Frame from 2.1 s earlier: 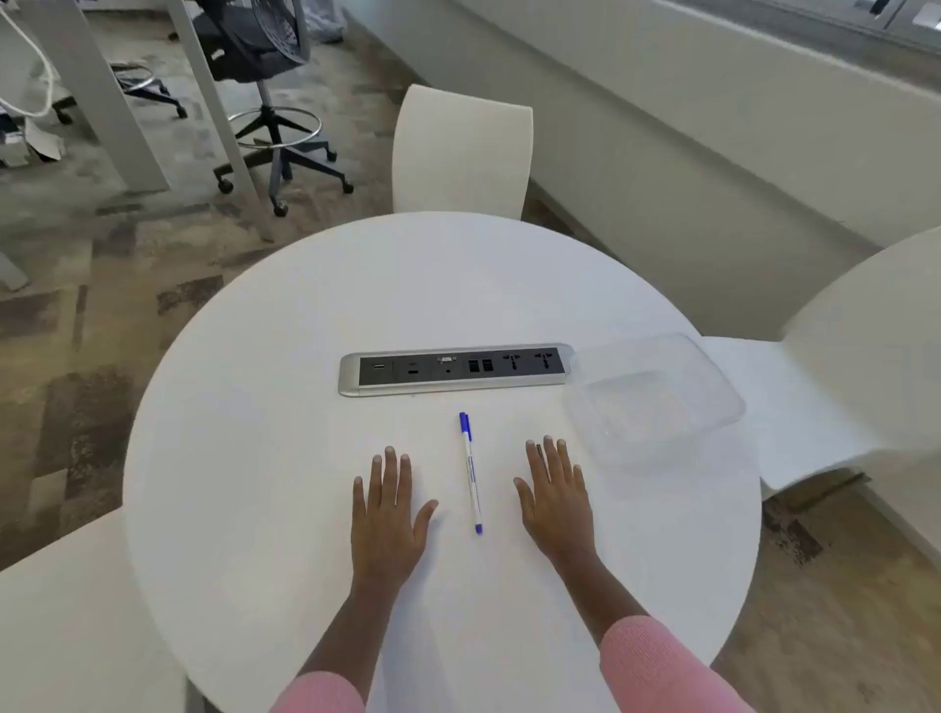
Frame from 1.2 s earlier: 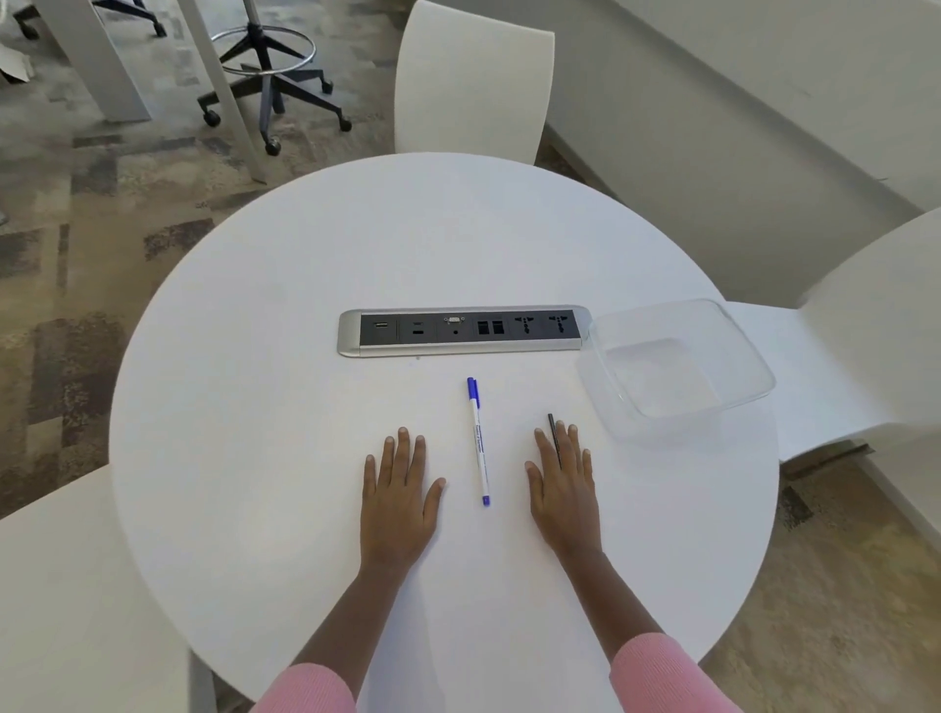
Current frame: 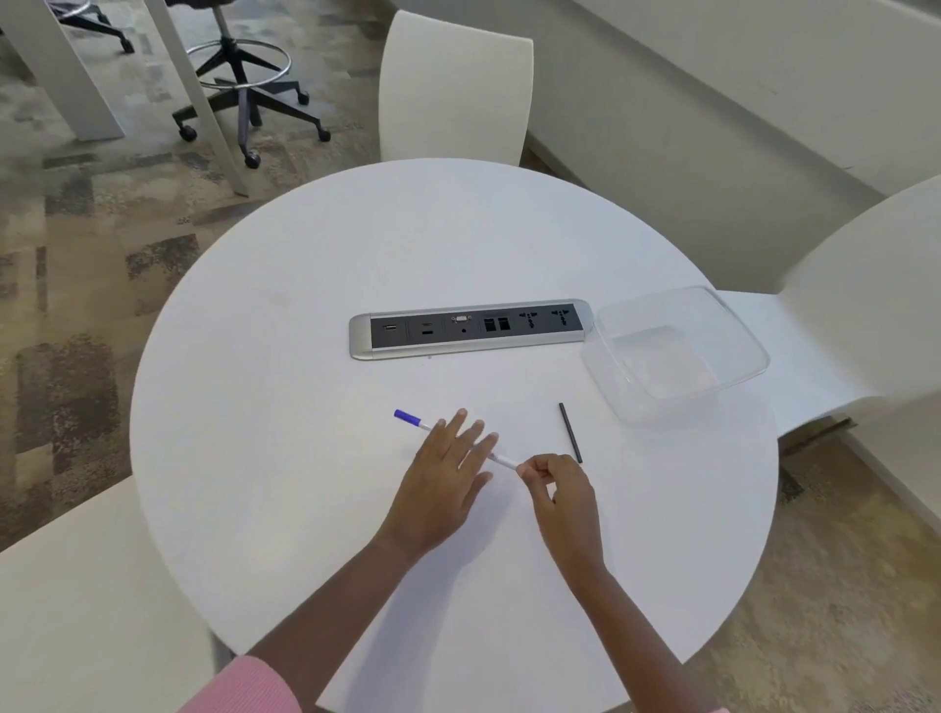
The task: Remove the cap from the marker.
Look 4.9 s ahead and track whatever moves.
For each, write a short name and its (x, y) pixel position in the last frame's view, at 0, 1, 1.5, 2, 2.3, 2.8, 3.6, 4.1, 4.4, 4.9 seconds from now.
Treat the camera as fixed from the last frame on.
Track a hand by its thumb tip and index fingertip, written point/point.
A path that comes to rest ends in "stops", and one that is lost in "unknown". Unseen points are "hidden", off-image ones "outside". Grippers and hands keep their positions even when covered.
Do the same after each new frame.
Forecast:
white marker with blue tip: (460, 444) (469, 449) (483, 446) (482, 454) (486, 454) (487, 449) stops
left hand: (490, 462)/(491, 436) (509, 447)/(521, 455) (519, 447)/(533, 452) (529, 453)/(534, 452) (534, 453)/(541, 453) (532, 445)/(540, 447) (536, 445)/(550, 445) (542, 445)/(550, 442) (539, 450)/(549, 450) (532, 445)/(539, 445)
right hand: (524, 467)/(520, 472) (551, 456)/(553, 473) (559, 458)/(566, 485) (572, 462)/(575, 458) (576, 457)/(581, 466) (578, 445)/(574, 470) (577, 459)/(597, 479) (584, 460)/(592, 463) (581, 457)/(587, 471) (575, 447)/(580, 477)

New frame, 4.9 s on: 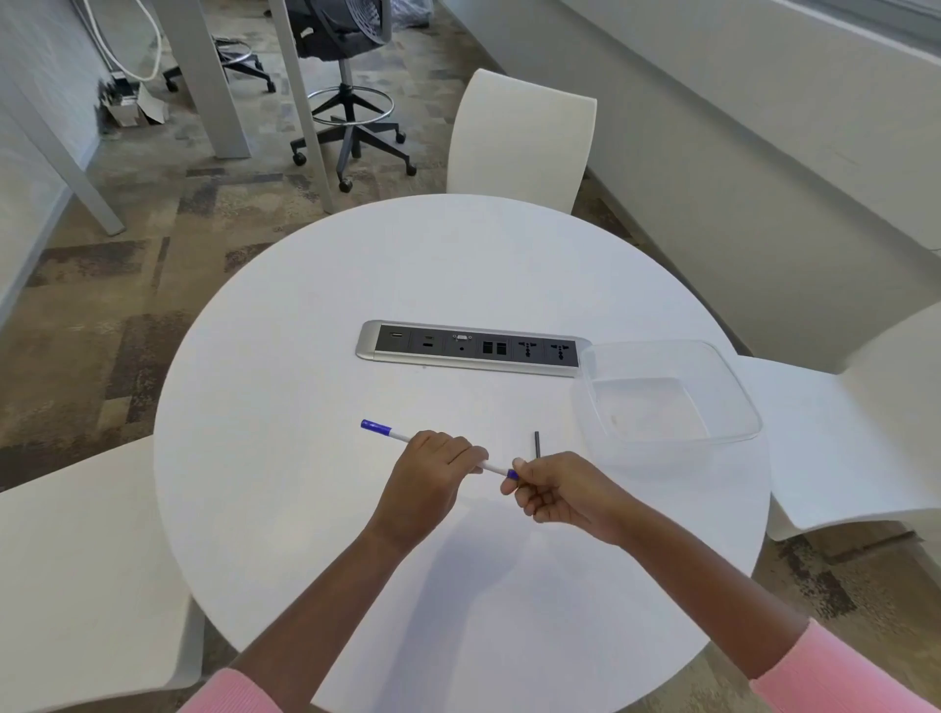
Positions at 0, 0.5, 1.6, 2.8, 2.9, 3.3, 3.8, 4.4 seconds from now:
white marker with blue tip: (438, 450) (439, 447) (439, 447) (435, 448) (435, 448) (426, 447) (423, 445) (418, 447)
small blue end cap: (512, 475) (513, 469) hidden hidden hidden (501, 469) (497, 464) (490, 472)
left hand: (472, 454)/(479, 455) (475, 451)/(481, 451) (472, 450)/(482, 451) (465, 451)/(476, 451) (465, 454)/(477, 454) (458, 451)/(465, 454) (456, 448)/(464, 449) (447, 451)/(454, 456)
right hand: (511, 464)/(503, 490) (510, 468)/(522, 482) (506, 468)/(516, 481) (506, 467)/(503, 482) (505, 470)/(504, 496) (508, 457)/(494, 484) (494, 468)/(503, 478) (491, 452)/(485, 484)

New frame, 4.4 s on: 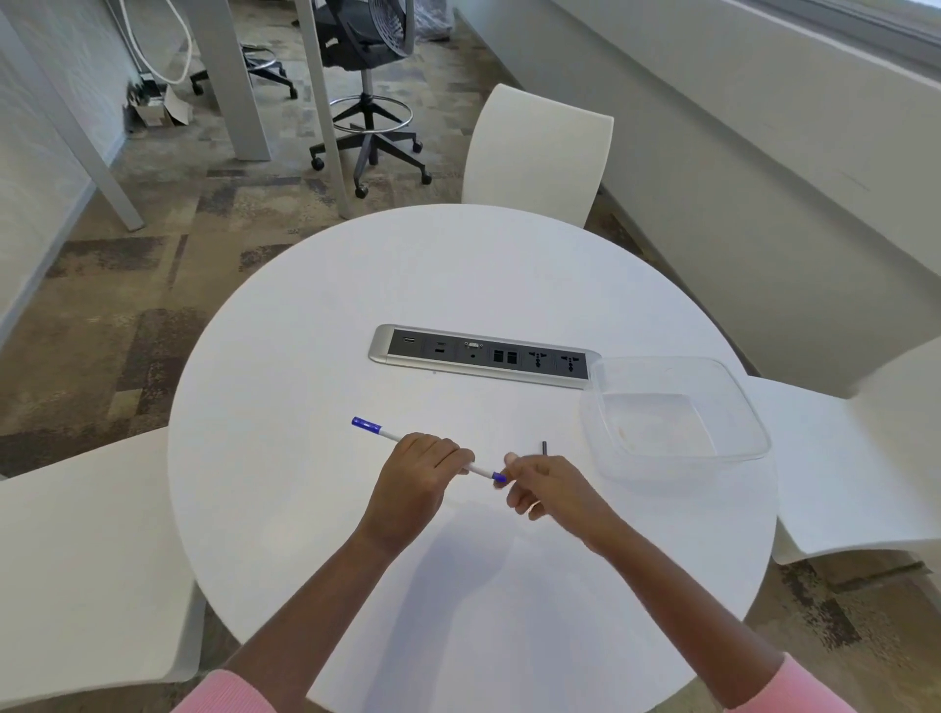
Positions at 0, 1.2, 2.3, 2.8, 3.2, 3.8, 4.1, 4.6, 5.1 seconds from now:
right hand: (502, 458)/(495, 490) (489, 483)/(493, 472) (494, 480)/(503, 488) (497, 467)/(503, 495) (501, 477)/(508, 483) (502, 470)/(513, 497) (489, 481)/(498, 485) (499, 475)/(507, 513) (487, 489)/(497, 486)

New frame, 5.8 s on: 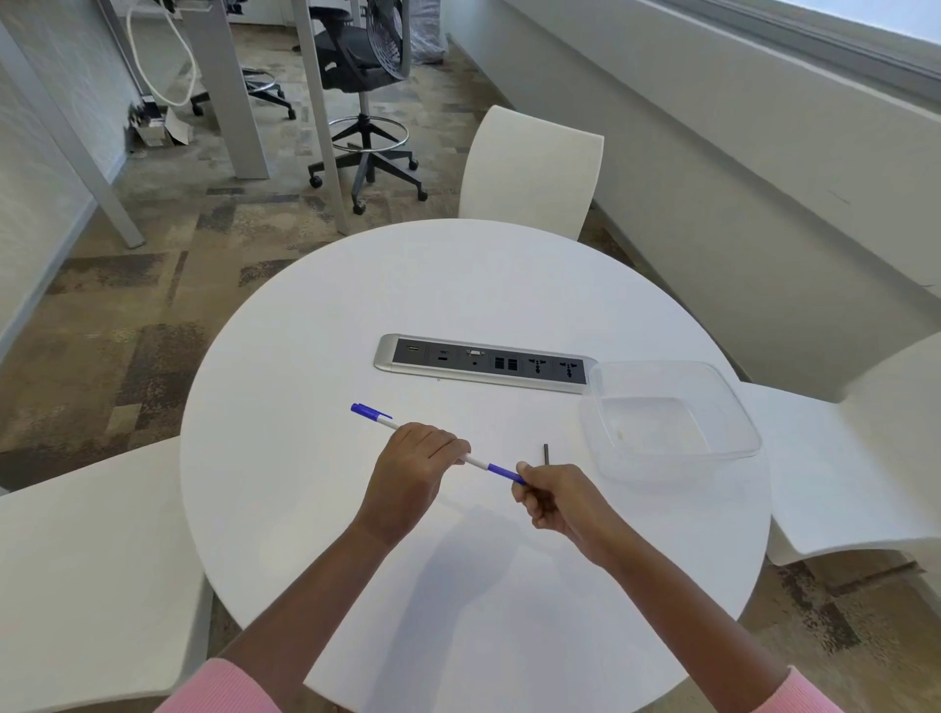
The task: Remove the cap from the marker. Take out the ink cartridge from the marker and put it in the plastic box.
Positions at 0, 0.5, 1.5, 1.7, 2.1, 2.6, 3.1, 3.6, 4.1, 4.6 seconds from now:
white marker with blue tip: (422, 438) (422, 445) (384, 443) (387, 444) (444, 472) (496, 471) (497, 443) (499, 449) (507, 438) (497, 445)
small blue end cap: (507, 473) (499, 472) (519, 475) (513, 475) (495, 457) stops
left hand: (456, 445)/(460, 450) (455, 450)/(458, 457) (417, 447)/(422, 458) (418, 453)/(423, 464) (445, 491)/(457, 497) (427, 478)/(453, 476) (423, 460)/(407, 461) (422, 469)/(410, 452) stops
right hand: (515, 464)/(513, 497) (498, 480)/(497, 476) (533, 490)/(534, 497) (527, 488)/(535, 485) (465, 472)/(447, 493) (481, 455)/(470, 465) (487, 449)/(482, 443) (494, 450)/(493, 447) (500, 438)/(499, 435) (491, 447)/(489, 446)

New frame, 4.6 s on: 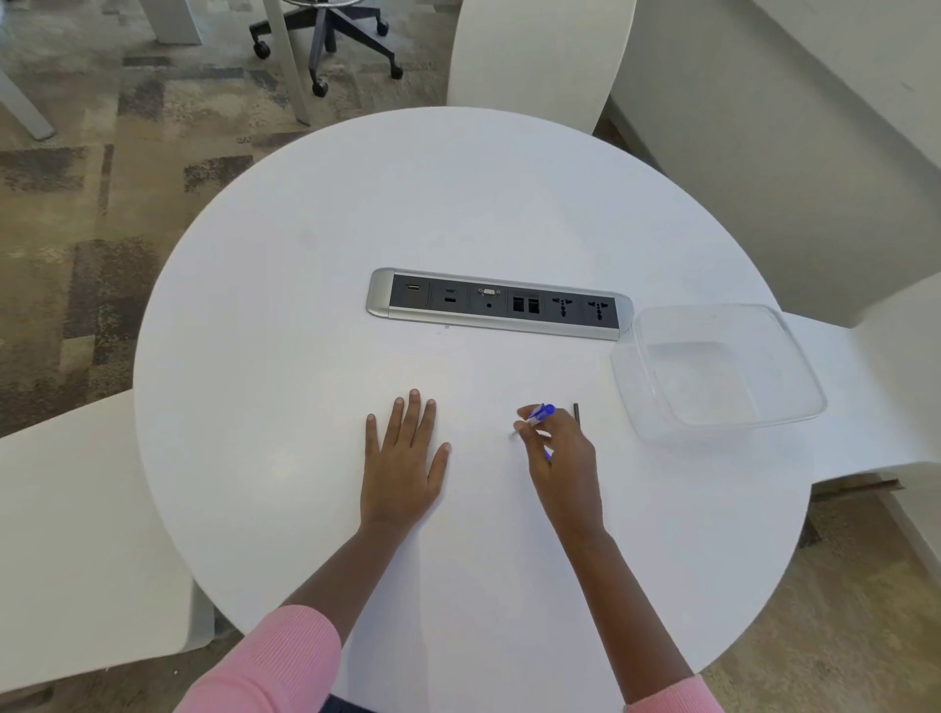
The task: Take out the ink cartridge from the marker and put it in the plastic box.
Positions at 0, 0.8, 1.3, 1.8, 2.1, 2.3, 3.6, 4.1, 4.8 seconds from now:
white marker with blue tip: (532, 420) (536, 404) (554, 380) (576, 344) (522, 423) (518, 461) (513, 436) stops
dark blue ink cartridge: hidden (492, 412) (486, 421) (498, 416) (498, 416) (498, 416) (487, 405) (485, 400) (698, 355)
right hand: (525, 423)/(521, 421) (536, 404)/(531, 397) (556, 368)/(549, 373) (585, 324)/(573, 325) (516, 412)/(526, 402) (518, 433)/(531, 427) (514, 402)/(508, 374) (506, 400)/(494, 396) (716, 352)/(707, 354)

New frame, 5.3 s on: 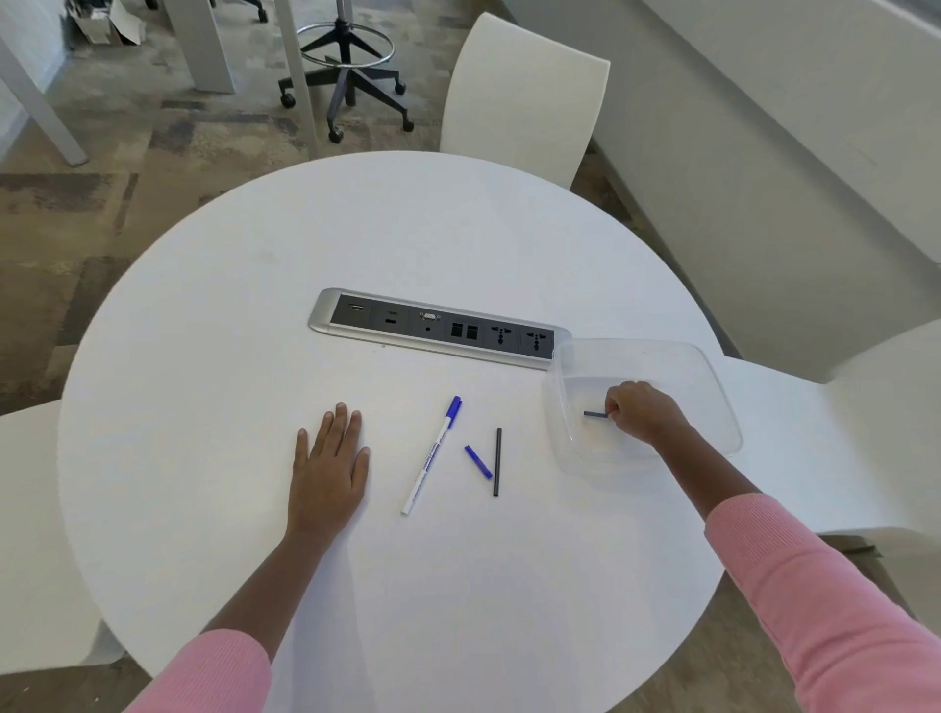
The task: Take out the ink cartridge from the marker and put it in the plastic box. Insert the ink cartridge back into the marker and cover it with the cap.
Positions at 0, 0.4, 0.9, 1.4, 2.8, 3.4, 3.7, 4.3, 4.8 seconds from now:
white marker with blue tip: (431, 456) (431, 456) (431, 456) (431, 453) (358, 461) (350, 455) (355, 442) (351, 435) (363, 423)
black ink cartridge: (497, 462) (497, 462) (497, 462) (497, 462) (497, 461) (497, 438) (446, 400) (421, 392) hidden
left hand: (358, 452)/(350, 427) (359, 451)/(350, 422) (356, 457)/(350, 427) (346, 465)/(350, 435) (375, 458)/(378, 459) (363, 440)/(368, 451) (365, 428)/(374, 438) (362, 419)/(373, 428) (370, 410)/(380, 420)
right hand: (622, 405)/(616, 411) (623, 395)/(614, 393) (509, 403)/(500, 403) (409, 462)/(425, 450) (502, 455)/(507, 447) (503, 438)/(496, 434) (456, 399)/(447, 393) (428, 396)/(416, 388) (437, 406)/(434, 379)

